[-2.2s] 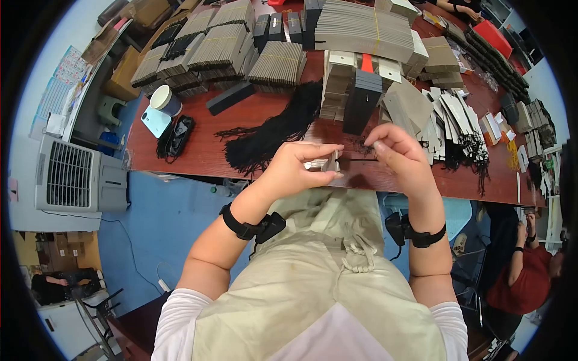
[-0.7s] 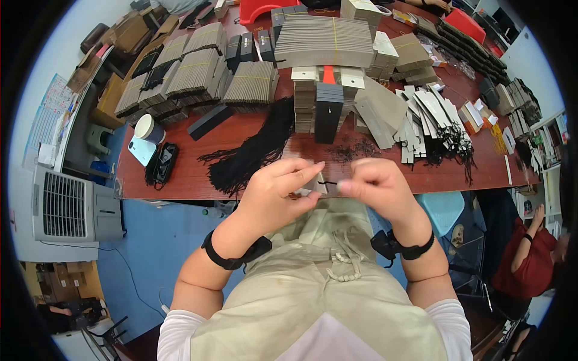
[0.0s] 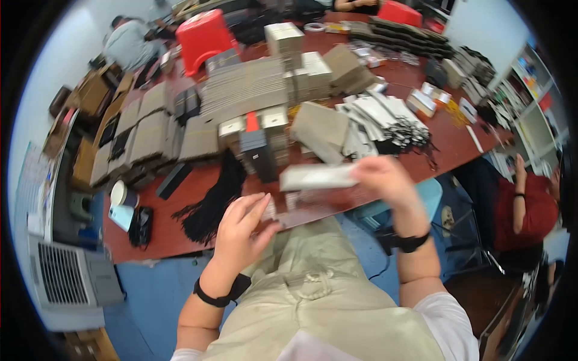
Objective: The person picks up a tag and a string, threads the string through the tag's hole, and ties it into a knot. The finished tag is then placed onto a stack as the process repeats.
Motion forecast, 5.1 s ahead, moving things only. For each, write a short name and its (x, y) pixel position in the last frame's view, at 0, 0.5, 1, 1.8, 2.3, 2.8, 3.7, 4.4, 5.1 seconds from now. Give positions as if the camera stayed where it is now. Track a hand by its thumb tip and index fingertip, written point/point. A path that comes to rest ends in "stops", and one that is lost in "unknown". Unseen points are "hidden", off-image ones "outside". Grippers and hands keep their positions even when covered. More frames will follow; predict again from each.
white and grey cardboard tag: (318, 177) (360, 122) hidden hidden hidden hidden hidden hidden hidden
black string: hidden hidden hidden (262, 220) (272, 198) (274, 203) (279, 195) (267, 196) (269, 191)
left hand: (275, 222)/(270, 200) (236, 211)/(233, 207) (252, 216)/(248, 214) (181, 212)/(196, 223) (271, 230)/(275, 209) (272, 229)/(270, 212) (264, 205)/(264, 204) (256, 209)/(260, 206) (258, 200)/(263, 196)
right hand: (354, 173)/(351, 175) (363, 149)/(366, 144) (269, 218)/(262, 207) (305, 187)/(302, 189) (284, 191)/(275, 193) (283, 189)/(278, 187) (297, 198)/(305, 194) (281, 188)/(279, 182) (277, 198)/(275, 189)

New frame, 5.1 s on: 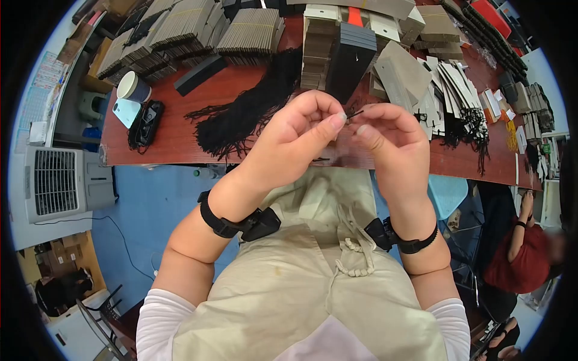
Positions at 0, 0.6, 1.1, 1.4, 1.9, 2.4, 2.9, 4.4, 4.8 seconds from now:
black string: (354, 115) (348, 111) (349, 115) (352, 118) (340, 177) (346, 162) (351, 147) (367, 139) (354, 136)
left hand: (337, 121)/(342, 118) (334, 120)/(337, 120) (333, 120)/(338, 118) (336, 124)/(339, 121) (330, 192)/(329, 183) (334, 191)/(330, 176) (333, 163)/(339, 147) (348, 145)/(355, 137) (325, 144)/(330, 138)
right hand: (360, 129)/(361, 115) (356, 115)/(349, 105) (354, 124)/(345, 109) (349, 125)/(343, 112) (365, 170)/(372, 163) (324, 182)/(325, 179) (348, 164)/(349, 154) (367, 148)/(374, 139) (349, 144)/(355, 140)

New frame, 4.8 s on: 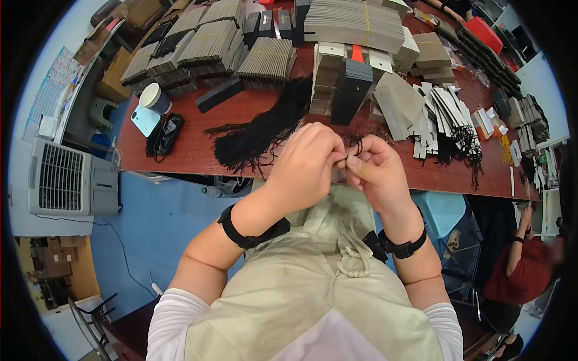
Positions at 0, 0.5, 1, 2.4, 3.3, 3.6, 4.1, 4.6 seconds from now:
black string: (355, 150) (356, 146) (368, 158) (356, 169) (352, 169) (356, 175) (356, 180) (349, 164)
left hand: (332, 157)/(336, 151) (333, 159)/(337, 148) (343, 173)/(342, 166) (331, 164)/(335, 159) (326, 166)/(328, 161) (325, 164)/(326, 159) (339, 176)/(334, 181) (328, 165)/(324, 162)
right hand: (351, 156)/(356, 153) (354, 152)/(363, 151) (358, 169)/(370, 167) (362, 163)/(359, 154) (357, 166)/(357, 168) (355, 165)/(355, 167) (349, 169)/(348, 170) (368, 168)/(369, 168)

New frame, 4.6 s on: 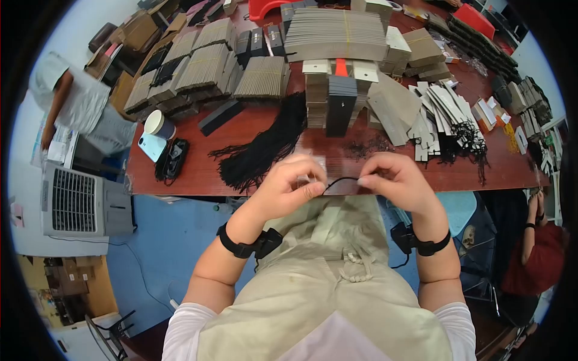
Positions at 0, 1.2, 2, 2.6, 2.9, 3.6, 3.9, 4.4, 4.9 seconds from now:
black string: (343, 179) hidden (328, 112) (324, 128) (329, 130) (342, 135) (355, 142) (334, 165) (344, 158)
white and grey cardboard tag: hidden (353, 135) (344, 113) (349, 125) (329, 142) (332, 146) (349, 164) (318, 196) (314, 174)
left hand: (322, 183)/(320, 179) (323, 158)/(324, 158) (315, 120)/(316, 121) (310, 140)/(314, 141) (321, 154)/(327, 150) (299, 155)/(303, 143) (308, 171)/(317, 152) (313, 164)/(323, 148) (323, 182)/(319, 156)
right hand: (363, 181)/(364, 180) (358, 136)/(362, 130) (334, 115)/(362, 100) (353, 145)/(356, 132) (336, 115)/(332, 116) (391, 119)/(380, 119) (407, 133)/(395, 118) (333, 170)/(322, 153) (365, 147)/(356, 141)

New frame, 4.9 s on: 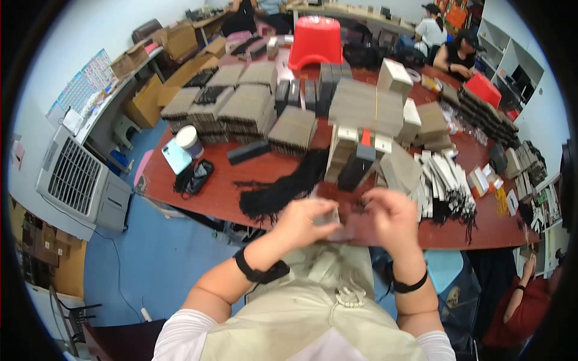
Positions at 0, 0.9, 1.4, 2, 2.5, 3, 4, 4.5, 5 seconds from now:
black string: (358, 208) (355, 234) (455, 197) hidden hidden hidden hidden hidden hidden
white and grey cardboard tag: (329, 218) (347, 227) (445, 173) hidden hidden hidden hidden hidden hidden
black string: hidden hidden hidden hidden (343, 205) (311, 212) (347, 216) hidden hidden
left hand: (335, 225)/(335, 204) (351, 234)/(354, 212) (303, 213)/(300, 210) (322, 218)/(321, 215) (309, 204)/(304, 211) (283, 166)/(303, 170) (342, 216)/(342, 216) (338, 198)/(335, 198) unknown
right hand: (375, 201)/(369, 196) (362, 225)/(367, 226) (458, 192)/(462, 192) (331, 226)/(330, 213) (413, 195)/(409, 192) (342, 221)/(340, 222) (356, 213)/(354, 207) (386, 213)/(391, 209) unknown

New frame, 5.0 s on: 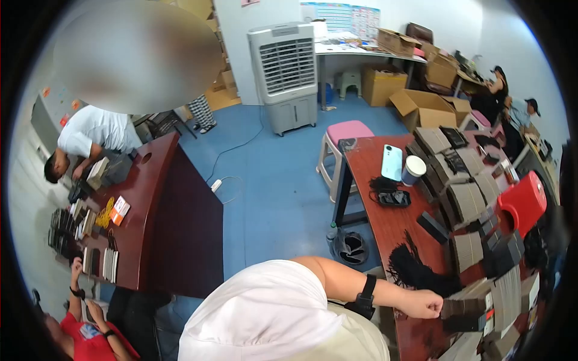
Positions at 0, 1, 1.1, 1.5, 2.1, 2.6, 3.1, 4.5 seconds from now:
black string: hidden (445, 338) (445, 338) (442, 339) (442, 336) (430, 344) (442, 342) (446, 342)

